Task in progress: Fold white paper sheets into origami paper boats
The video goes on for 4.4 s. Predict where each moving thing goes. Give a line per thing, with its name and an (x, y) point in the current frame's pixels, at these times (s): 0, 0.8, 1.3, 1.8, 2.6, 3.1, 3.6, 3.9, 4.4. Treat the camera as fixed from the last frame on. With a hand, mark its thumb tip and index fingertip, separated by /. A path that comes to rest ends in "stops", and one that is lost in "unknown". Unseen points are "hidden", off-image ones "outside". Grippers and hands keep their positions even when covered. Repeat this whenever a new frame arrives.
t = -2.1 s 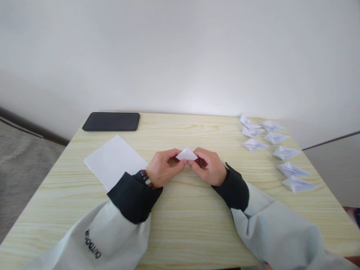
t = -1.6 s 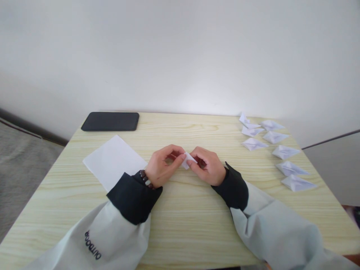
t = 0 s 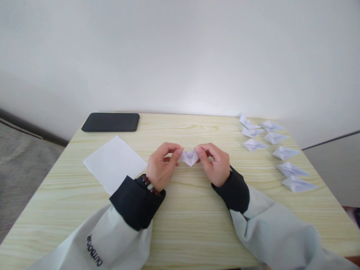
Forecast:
left hand: (182, 150)/(183, 150) (184, 161)/(187, 152) (186, 158)/(184, 158) (183, 158)/(184, 156) (184, 158)/(184, 151) (186, 159)/(185, 159) (187, 162)/(189, 161) (186, 160)/(188, 157) (186, 161)/(187, 161)
right hand: (198, 150)/(195, 153) (201, 150)/(196, 148) (195, 158)/(195, 153) (192, 158)/(189, 158) (191, 158)/(194, 157) (190, 158)/(192, 158) (192, 157)/(194, 157) (192, 162)/(187, 159) (191, 163)/(187, 162)

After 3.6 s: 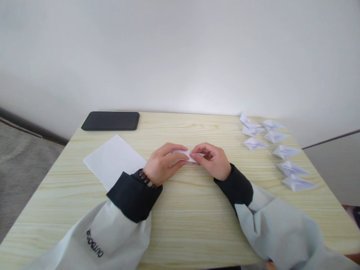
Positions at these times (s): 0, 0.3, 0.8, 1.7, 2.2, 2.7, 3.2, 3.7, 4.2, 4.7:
left hand: (186, 161)/(189, 160) (186, 158)/(187, 156) (185, 159)/(187, 159) (185, 157)/(186, 155) (182, 152)/(181, 150) (187, 160)/(184, 143) (183, 156)/(186, 152) (185, 159)/(187, 156) (184, 156)/(183, 154) (183, 155)/(181, 152)
right hand: (192, 155)/(193, 155) (192, 160)/(187, 157) (191, 161)/(187, 161) (192, 158)/(190, 158) (194, 153)/(192, 153) (196, 148)/(195, 149) (195, 153)/(191, 150) (191, 159)/(188, 160) (192, 155)/(191, 155) (194, 153)/(192, 150)

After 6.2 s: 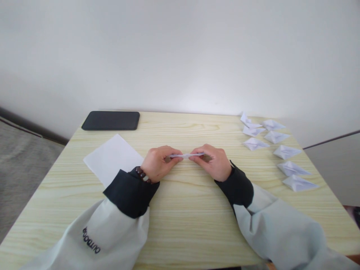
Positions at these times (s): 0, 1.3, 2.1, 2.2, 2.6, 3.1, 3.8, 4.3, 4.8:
left hand: (181, 158)/(182, 157) (181, 162)/(185, 155) (183, 156)/(181, 154) (183, 156)/(181, 154) (187, 164)/(183, 156) (177, 152)/(178, 151) (182, 157)/(185, 153) (184, 158)/(184, 157) (185, 159)/(185, 157)
right hand: (191, 157)/(191, 156) (191, 162)/(188, 158) (194, 158)/(192, 158) (196, 157)/(194, 160) (193, 160)/(193, 161) (199, 153)/(198, 149) (194, 157)/(192, 155) (193, 157)/(187, 156) (190, 157)/(188, 157)

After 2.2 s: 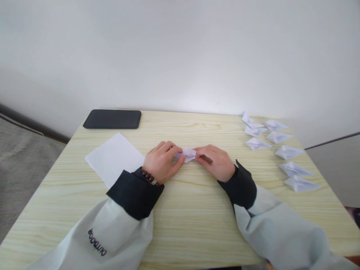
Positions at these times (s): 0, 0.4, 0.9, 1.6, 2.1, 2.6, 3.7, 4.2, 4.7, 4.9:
white origami paper boat: (187, 154) (187, 156) (189, 150) (188, 157) (188, 157) (188, 157) (185, 156) (187, 147) (187, 151) (186, 152)
left hand: (185, 156)/(182, 153) (188, 164)/(185, 155) (178, 151)/(179, 150) (183, 157)/(186, 153) (185, 158)/(186, 156) (186, 158)/(186, 157) (183, 155)/(182, 155) (179, 148)/(177, 146) (183, 157)/(185, 151) (182, 156)/(183, 152)
right hand: (197, 157)/(195, 160) (194, 160)/(194, 160) (200, 152)/(199, 148) (196, 157)/(193, 154) (194, 156)/(189, 156) (191, 157)/(189, 157) (189, 157)/(186, 156) (199, 148)/(197, 148) (196, 153)/(192, 149) (193, 157)/(191, 155)

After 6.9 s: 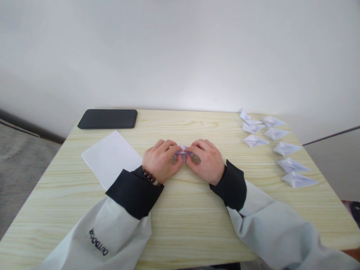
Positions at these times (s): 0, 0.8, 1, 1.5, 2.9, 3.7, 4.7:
white origami paper boat: (183, 154) (184, 152) (186, 150) (188, 150) (186, 148) (186, 149) (250, 152)
left hand: (181, 154)/(182, 151) (182, 154)/(183, 147) (179, 153)/(180, 146) (177, 151)/(180, 148) (175, 148)/(175, 142) (175, 148)/(175, 148) (191, 161)/(191, 151)
right hand: (188, 155)/(185, 153) (187, 154)/(185, 150) (191, 152)/(189, 146) (194, 155)/(193, 150) (200, 147)/(198, 145) (201, 145)/(198, 146) (270, 150)/(266, 154)

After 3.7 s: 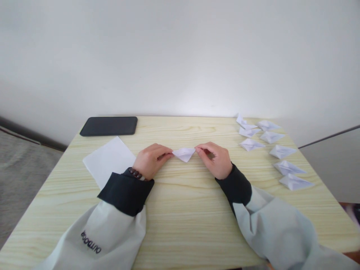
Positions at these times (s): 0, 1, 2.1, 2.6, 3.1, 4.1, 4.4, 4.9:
white origami paper boat: (184, 154) (246, 156) (255, 160) stops
white paper sheet: (111, 163) (111, 163) (124, 164) (166, 163) (186, 138) (187, 154) (191, 148) (192, 154)
left hand: (172, 153)/(173, 153) (189, 165)/(189, 155) (143, 179)/(138, 164) (153, 178)/(164, 159) (173, 139)/(177, 136) (177, 149)/(175, 151) (183, 158)/(179, 150) (182, 155)/(182, 158)
right hand: (198, 150)/(195, 151) (265, 153)/(263, 158) (192, 164)/(188, 162) (187, 160)/(182, 150) (204, 142)/(198, 143) (199, 149)/(194, 155) (202, 145)/(197, 149) (202, 147)/(197, 148)

